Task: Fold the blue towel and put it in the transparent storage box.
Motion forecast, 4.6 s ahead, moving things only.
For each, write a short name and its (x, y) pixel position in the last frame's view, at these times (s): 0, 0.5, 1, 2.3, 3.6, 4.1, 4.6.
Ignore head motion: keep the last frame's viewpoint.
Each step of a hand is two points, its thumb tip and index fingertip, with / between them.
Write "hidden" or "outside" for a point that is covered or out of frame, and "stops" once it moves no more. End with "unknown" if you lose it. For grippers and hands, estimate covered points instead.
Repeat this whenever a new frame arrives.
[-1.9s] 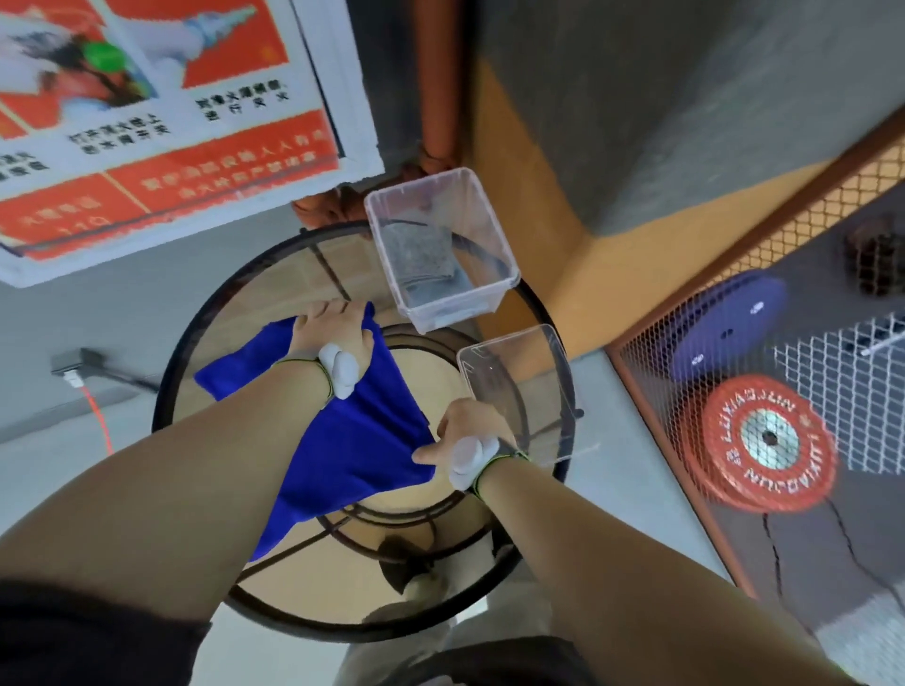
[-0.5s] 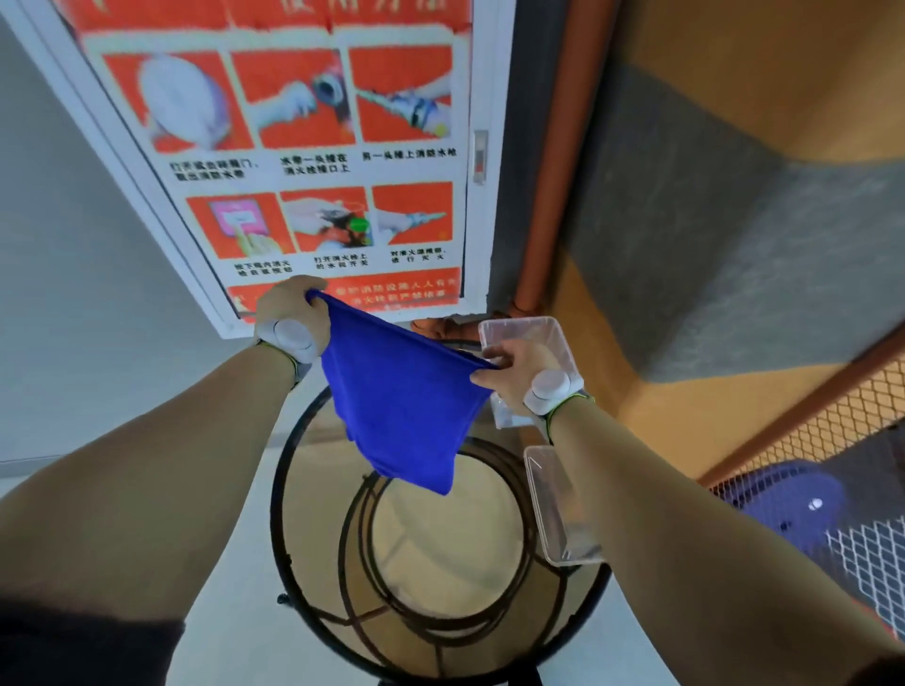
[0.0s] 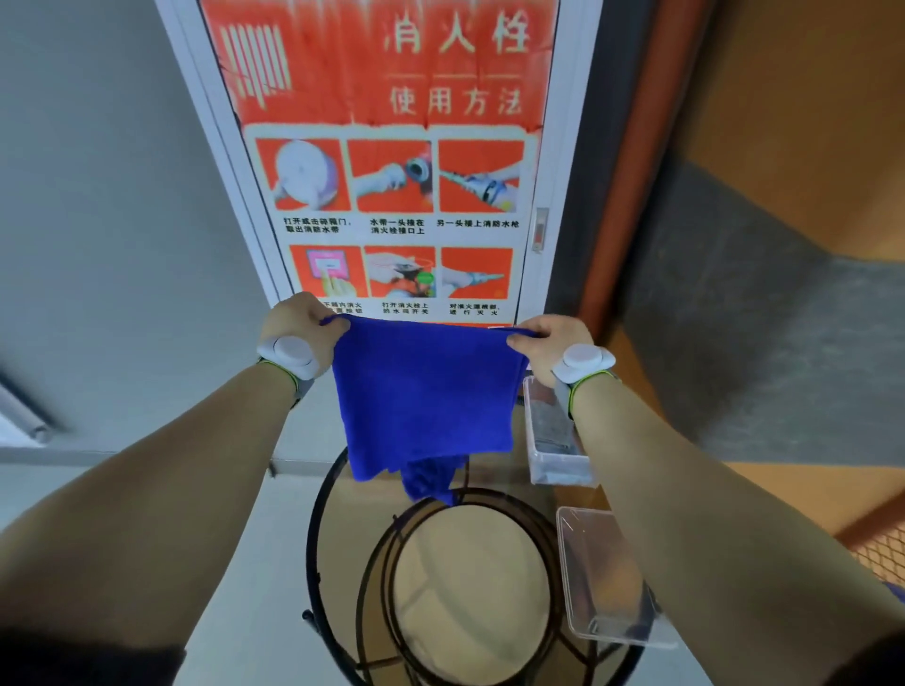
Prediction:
blue towel: (427, 392) (417, 367) (413, 359) (449, 547) (462, 592) (455, 596) (442, 611)
left hand: (337, 317)/(322, 336) (324, 310)/(312, 305) (310, 296)/(315, 293) (360, 617)/(365, 633) (375, 550)/(381, 546) (364, 571)/(347, 573) (356, 639)/(350, 647)
right hand: (510, 338)/(513, 335) (499, 303)/(497, 299) (493, 286)/(484, 288) (546, 533)/(538, 543) (543, 532)/(530, 532) (492, 506)/(493, 513) (381, 554)/(376, 547)

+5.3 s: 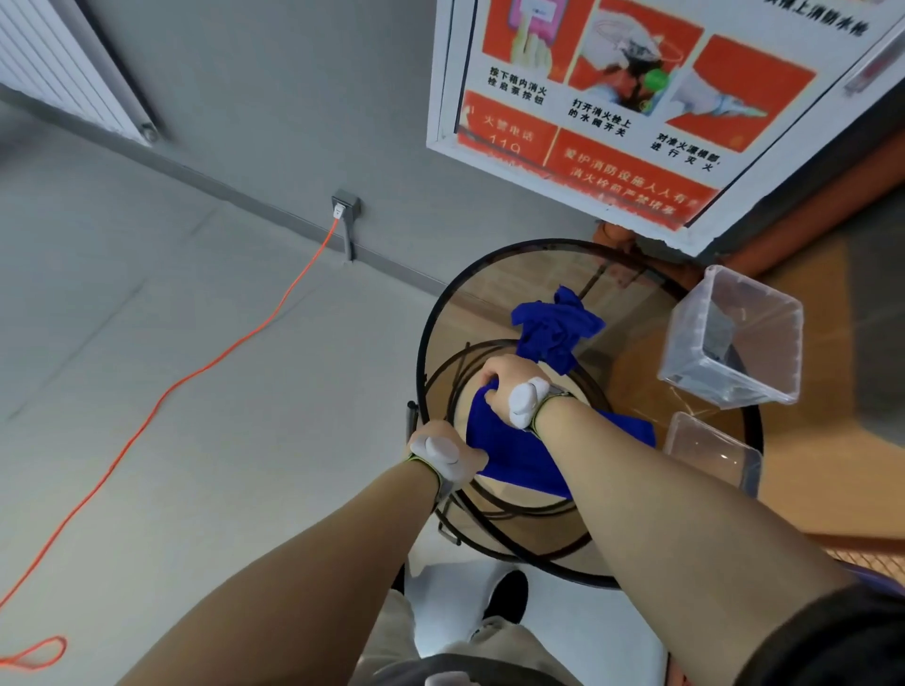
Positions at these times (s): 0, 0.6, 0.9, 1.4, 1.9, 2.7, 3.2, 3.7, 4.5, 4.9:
blue towel: (530, 455) (618, 454) (633, 453) (614, 459) (646, 408) (742, 332) (770, 324) (734, 331) stops
left hand: (474, 455)/(460, 465) (644, 488)/(625, 500) (683, 495)/(660, 504) (604, 436)/(571, 440) (662, 372)/(667, 367) (732, 288)/(693, 296) (763, 283)/(738, 287) (725, 279)/(705, 267) (543, 316)/(540, 300) (547, 303)/(548, 299)
right hand: (497, 391)/(485, 388) (665, 424)/(640, 425) (702, 446)/(680, 423) (668, 448)/(654, 441) (674, 424)/(693, 401) (792, 327)/(780, 334) (828, 315)/(830, 314) (793, 289)/(787, 283) (586, 324)/(582, 304) (601, 300)/(596, 287)

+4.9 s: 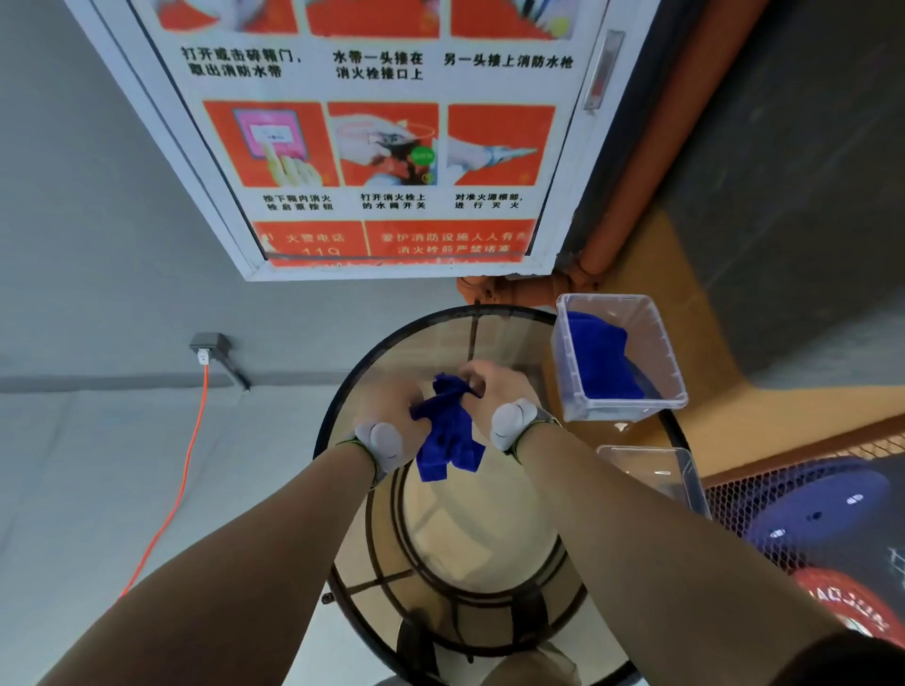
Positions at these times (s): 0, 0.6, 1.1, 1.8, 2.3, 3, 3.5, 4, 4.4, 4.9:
blue towel: (447, 427) (457, 335) (476, 374) (543, 408) (544, 396) (507, 409) (567, 400) (580, 408) (610, 430) (605, 426)
left hand: (420, 417)/(420, 411) (419, 311)/(431, 321) (421, 291)/(426, 301) (536, 407)/(526, 429) (547, 432)/(530, 414) (407, 452)/(407, 449) (410, 434)/(415, 422) (506, 450)/(489, 437) (514, 417)/(501, 397) (502, 393)/(504, 411)
right hand: (469, 392)/(461, 376) (497, 304)/(482, 307) (508, 310)/(527, 325) (532, 355)/(537, 357) (537, 345)/(539, 356) (609, 353)/(594, 339) (632, 357)/(612, 358) (637, 381)/(634, 379) (666, 409)/(667, 404) (654, 414)/(664, 405)

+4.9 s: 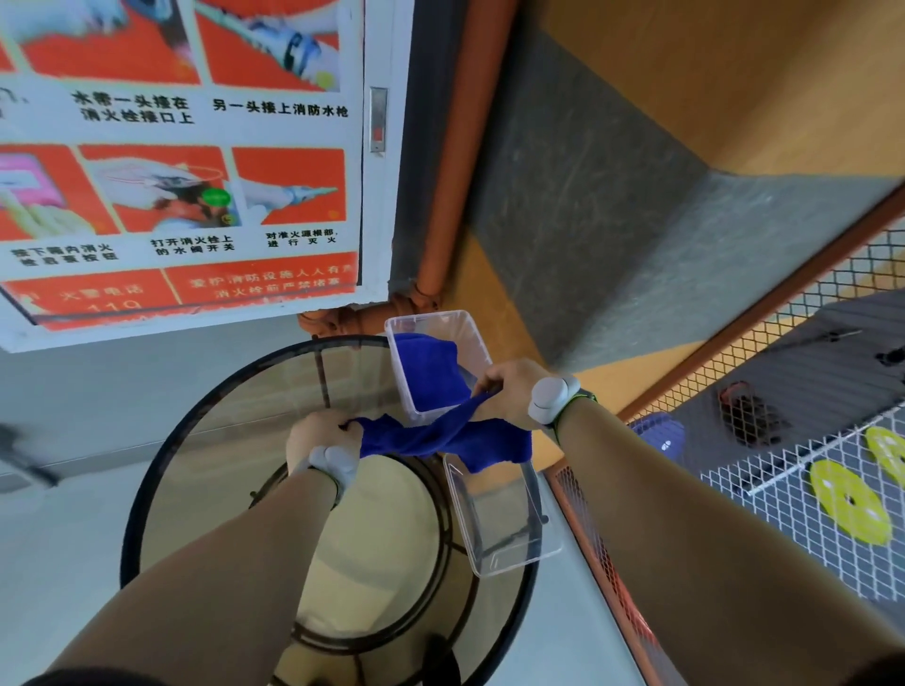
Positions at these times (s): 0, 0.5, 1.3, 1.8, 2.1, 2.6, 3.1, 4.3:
blue towel: (447, 434) (353, 412) (274, 461) (268, 440) (287, 491) (312, 482) (330, 503) (357, 543)
left hand: (343, 423)/(348, 441) (192, 423)/(188, 434) (4, 507)/(46, 520) (10, 501)/(51, 515) unknown
right hand: (468, 415)/(477, 405) (417, 360)/(422, 361) (378, 382)/(386, 385) (393, 362)/(391, 353) (371, 375)/(380, 370) (310, 440)/(315, 434) (318, 446)/(315, 452) (362, 482)/(358, 488)

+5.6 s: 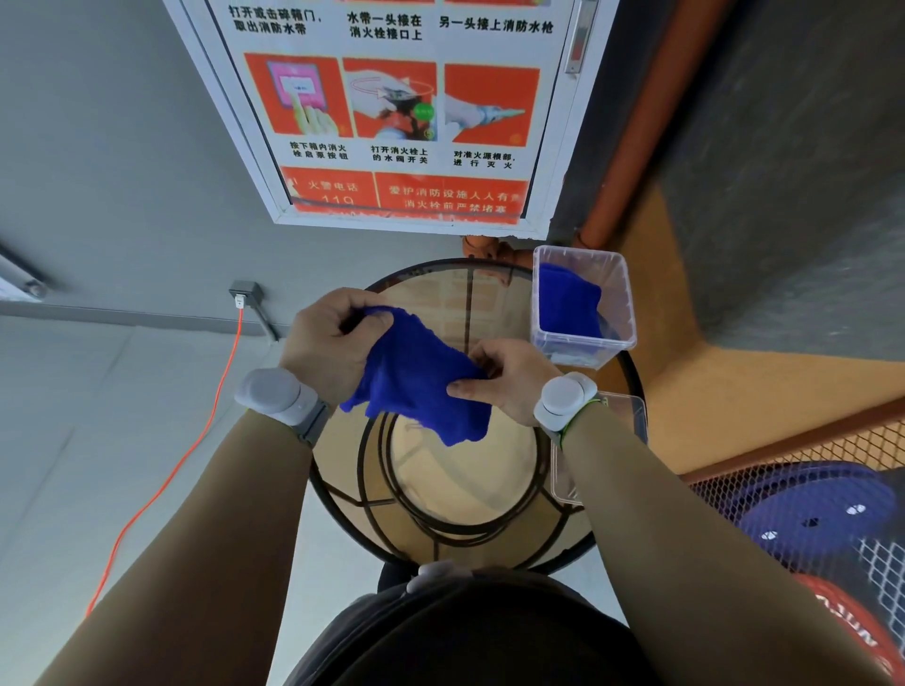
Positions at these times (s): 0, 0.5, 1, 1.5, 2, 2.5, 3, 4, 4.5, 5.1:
blue towel: (417, 375) (426, 362) (415, 328) (422, 330) (420, 288) (417, 387) (420, 425) (423, 409) (414, 407) (441, 421)
left hand: (377, 313)/(389, 304) (345, 307)/(372, 292) (336, 288)/(362, 272) (342, 266)/(368, 248) (336, 260)/(358, 249) (348, 422)/(366, 428) (347, 466)/(369, 469) (349, 364)/(354, 359) (458, 383)/(472, 363) (463, 386)/(474, 385)
right hand: (449, 390)/(466, 376) (456, 363)/(468, 355) (472, 326)/(478, 318) (467, 319)/(467, 307) (461, 283)/(462, 279) (479, 421)/(459, 421) (488, 462)/(474, 462) (472, 374)/(479, 365) (472, 399)/(497, 395) (476, 418)/(481, 422)

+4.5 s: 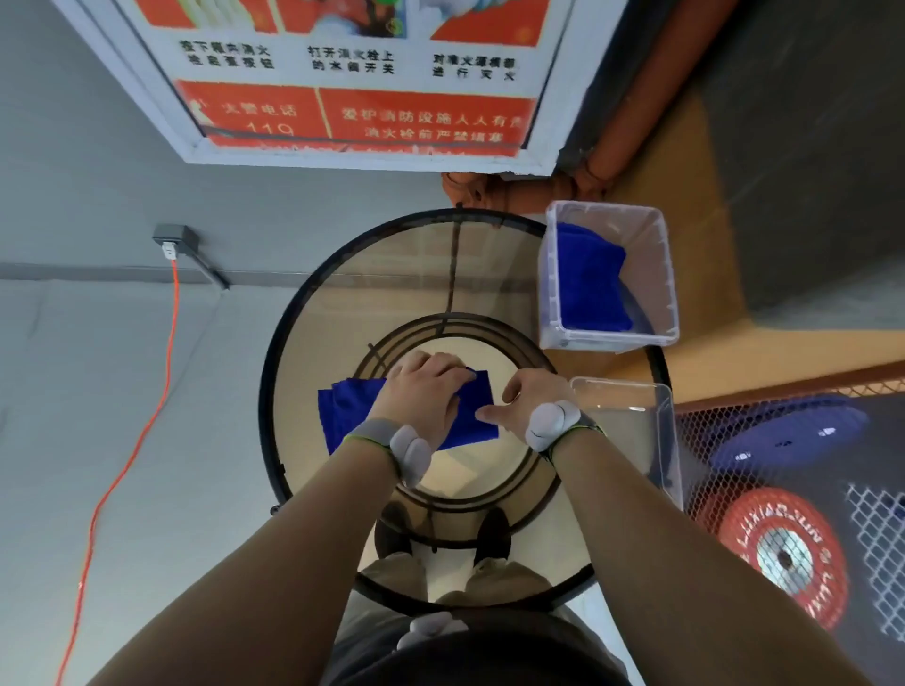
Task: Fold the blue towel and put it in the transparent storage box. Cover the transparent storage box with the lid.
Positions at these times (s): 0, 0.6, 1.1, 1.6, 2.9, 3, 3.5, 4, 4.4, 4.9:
blue towel: (403, 410) (436, 424) (367, 421) (375, 416) (507, 349) (544, 334) (611, 265) (595, 278) stops
transparent plastic lid: (624, 440) (624, 440) (624, 440) (624, 440) (624, 440) (624, 440) (624, 440) (624, 440) (624, 440) (643, 484)
left hand: (457, 393)/(472, 364) (463, 393)/(475, 388) (352, 394)/(370, 385) (323, 415)/(335, 400) (483, 328)/(475, 329) (525, 315)/(509, 309) (622, 226)/(584, 215) (628, 303)/(599, 275) (605, 428)/(574, 404) (606, 473)/(607, 480)
right hand: (474, 407)/(503, 397) (482, 432)/(487, 431) (369, 443)/(389, 437) (390, 412)/(416, 394) (535, 336)/(543, 328) (580, 322)/(584, 317) (685, 233)/(691, 242) (685, 285)/(685, 302) (650, 423)/(691, 426) (707, 508)/(710, 487)

